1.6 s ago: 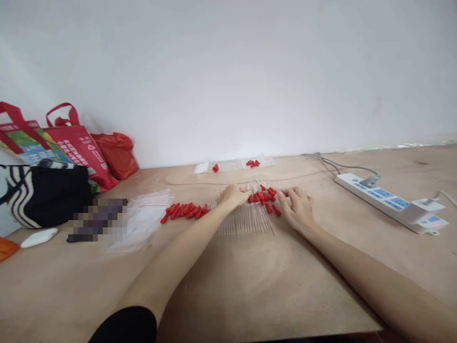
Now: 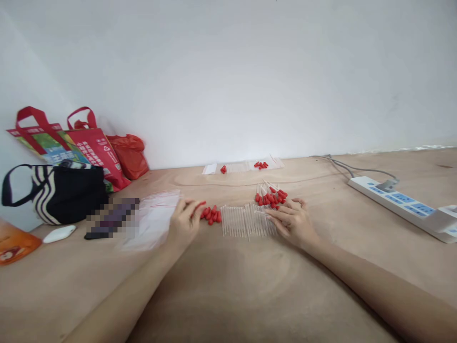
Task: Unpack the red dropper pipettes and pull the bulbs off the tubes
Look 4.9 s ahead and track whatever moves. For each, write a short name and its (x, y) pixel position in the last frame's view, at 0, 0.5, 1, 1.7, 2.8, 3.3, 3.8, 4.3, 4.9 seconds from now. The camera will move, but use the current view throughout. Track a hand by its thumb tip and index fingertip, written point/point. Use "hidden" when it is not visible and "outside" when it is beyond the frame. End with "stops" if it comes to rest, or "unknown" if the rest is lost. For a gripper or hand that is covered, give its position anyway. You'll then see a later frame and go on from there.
red rubber bulb: (201, 205) (181, 207) hidden hidden hidden hidden hidden hidden hidden
red rubber bulb: hidden hidden hidden (270, 196) (243, 230) (219, 228) (176, 201) (179, 207) hidden
clear glass dropper tube: hidden hidden hidden hidden (253, 231) (277, 219) (261, 210) hidden hidden
left hand: (199, 208)/(203, 205) (190, 206)/(184, 204) (184, 201)/(183, 201) (278, 198)/(267, 200) (245, 234)/(246, 228) (222, 225)/(224, 227) (180, 204)/(175, 198) (189, 205)/(187, 204) (233, 203)/(230, 205)
right hand: (273, 216)/(269, 216) (261, 216)/(260, 216) (254, 226)/(260, 216) (290, 197)/(289, 200) (258, 232)/(255, 231) (277, 219)/(274, 222) (267, 209)/(262, 208) (250, 221)/(258, 219) (273, 226)/(285, 216)

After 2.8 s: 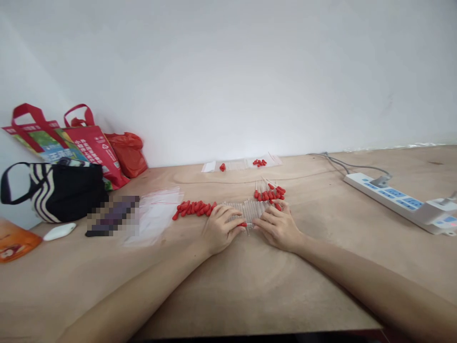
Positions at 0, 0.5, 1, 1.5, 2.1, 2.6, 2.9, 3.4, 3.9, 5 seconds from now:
red rubber bulb: (242, 225) (219, 223) (176, 198) (180, 203) hidden hidden hidden hidden hidden hidden
clear glass dropper tube: (252, 225) (275, 214) (260, 205) hidden hidden hidden hidden hidden hidden hidden
red rubber bulb: hidden hidden hidden hidden hidden (257, 195) (248, 199) (228, 207) (239, 222) (205, 206)
clear glass dropper tube: hidden hidden hidden hidden hidden hidden (256, 180) (247, 201) (250, 221) (268, 211)
left hand: (244, 229)/(246, 223) (223, 220)/(224, 222) (180, 201)/(175, 194) (189, 201)/(188, 201) (232, 199)/(229, 201) (259, 194)/(251, 194) (250, 184)/(247, 187) (230, 210)/(232, 208) (242, 225)/(243, 218) (210, 206)/(208, 206)
right hand: (257, 226)/(254, 225) (275, 213)/(272, 216) (265, 204)/(261, 203) (249, 216)/(257, 214) (272, 220)/(282, 211) (257, 233)/(271, 215) (259, 228)/(273, 212) (273, 203)/(276, 203) (255, 221)/(252, 220) (271, 207)/(266, 206)

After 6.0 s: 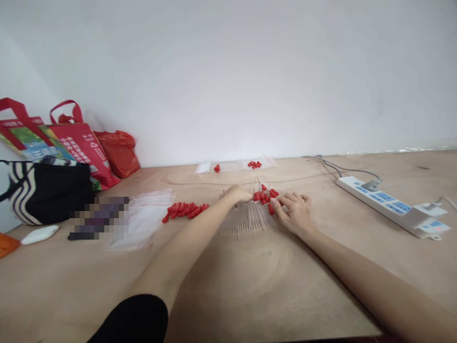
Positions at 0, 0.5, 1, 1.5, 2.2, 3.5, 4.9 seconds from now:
red rubber bulb: (255, 197) (232, 203) (235, 227) (236, 235) (185, 197) hidden hidden
clear glass dropper tube: hidden (249, 197) (246, 227) (245, 234) (249, 212) hidden hidden
red rubber bulb: hidden hidden hidden hidden hidden (273, 195) (250, 213)
clear glass dropper tube: hidden hidden hidden hidden hidden (265, 186) (236, 215)
left hand: (255, 198)/(246, 199) (232, 204)/(230, 204) (238, 230)/(237, 224) (235, 235)/(235, 238) (187, 202)/(187, 192) (240, 231)/(236, 206) (232, 219)/(233, 203)
right hand: (274, 200)/(273, 205) (263, 214)/(262, 198) (250, 227)/(247, 225) (252, 234)/(248, 235) (253, 212)/(248, 211) (275, 191)/(277, 194) (257, 213)/(260, 216)

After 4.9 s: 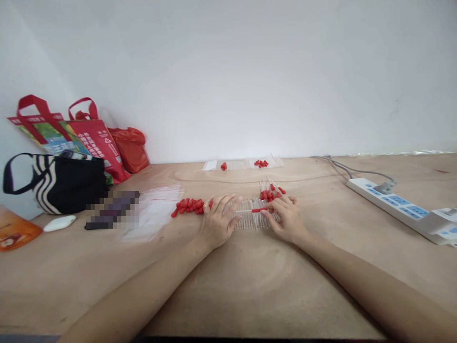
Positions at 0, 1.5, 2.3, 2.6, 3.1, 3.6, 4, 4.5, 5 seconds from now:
red rubber bulb: (257, 211) (274, 223) (285, 208) (287, 209) (287, 209) hidden hidden hidden hidden
clear glass dropper tube: (243, 212) (225, 222) (232, 211) hidden hidden hidden hidden hidden hidden
red rubber bulb: hidden (282, 190) (282, 190) (282, 190) (282, 191) (258, 214) (253, 222) (270, 216) (293, 194)
clear glass dropper tube: hidden hidden hidden hidden (275, 184) (245, 213) (244, 222) (226, 215) (230, 206)
left hand: (240, 215)/(241, 200) (223, 224)/(225, 228) (231, 217)/(239, 210) (238, 228)/(239, 214) (236, 230)/(237, 214) (240, 218)/(241, 206) (242, 220)/(240, 222) (227, 217)/(226, 220) (226, 212)/(235, 203)
right hand: (264, 211)/(267, 213) (274, 226)/(272, 231) (285, 204)/(286, 209) (287, 195)/(288, 197) (283, 189)/(284, 198) (265, 214)/(266, 215) (254, 224)/(252, 220) (271, 221)/(267, 224) (296, 197)/(296, 198)

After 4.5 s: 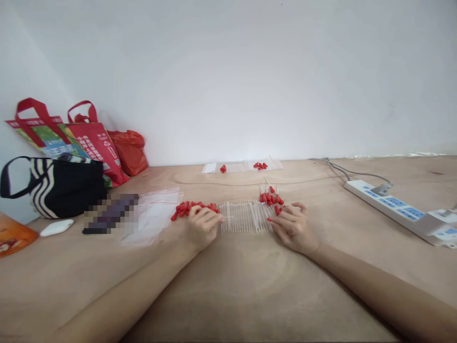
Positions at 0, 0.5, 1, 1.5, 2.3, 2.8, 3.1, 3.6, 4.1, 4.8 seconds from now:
red rubber bulb: (270, 219) (293, 196) (288, 209) hidden hidden hidden hidden hidden hidden hidden
clear glass dropper tube: (226, 218) (230, 208) hidden hidden hidden hidden hidden hidden hidden hidden
red rubber bulb: hidden hidden hidden (276, 199) (267, 201) (253, 222) (253, 228) (263, 222) (291, 196) hidden
clear glass dropper tube: hidden hidden hidden hidden (251, 194) (242, 222) (243, 228) (237, 224) (234, 209) hidden
left hand: (227, 220)/(226, 223) (226, 215)/(235, 206) (240, 225)/(243, 215) (239, 233)/(240, 218) (237, 222)/(239, 205) (239, 224)/(242, 222) (239, 226)/(241, 229) (230, 223)/(232, 224) (231, 215)/(241, 209) (245, 235)/(243, 222)
right hand: (271, 224)/(267, 227) (295, 200)/(295, 200) (289, 203)/(290, 209) (277, 199)/(282, 198) (274, 204)/(271, 202) (253, 228)/(252, 221) (255, 228)/(254, 228) (267, 223)/(264, 224) (293, 199)/(294, 202) (280, 198)/(285, 203)

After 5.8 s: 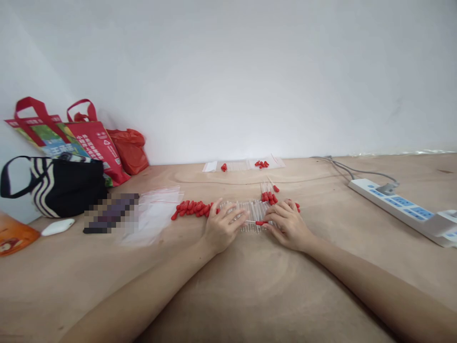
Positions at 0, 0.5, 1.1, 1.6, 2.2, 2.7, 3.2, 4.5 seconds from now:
red rubber bulb: (261, 223) (260, 226) (293, 188) (294, 203) hidden hidden hidden hidden
clear glass dropper tube: (249, 222) (249, 226) (232, 207) (246, 217) hidden hidden hidden hidden
red rubber bulb: (276, 189) (276, 189) (276, 189) (276, 189) (276, 189) (279, 184) (270, 221) (289, 197)
clear glass dropper tube: hidden hidden (270, 181) (270, 181) (270, 181) (270, 181) (256, 222) (238, 208)
left hand: (245, 222)/(250, 216) (244, 223)/(243, 226) (225, 214)/(236, 207) (244, 221)/(257, 213) (253, 235)/(253, 215) (248, 227)/(251, 213) (251, 224)/(255, 213) (234, 212)/(241, 202)
right hand: (265, 224)/(264, 224) (261, 226)/(263, 225) (296, 192)/(292, 191) (286, 205)/(292, 210) (284, 191)/(285, 194) (277, 184)/(280, 189) (276, 222)/(266, 217) (290, 200)/(284, 197)

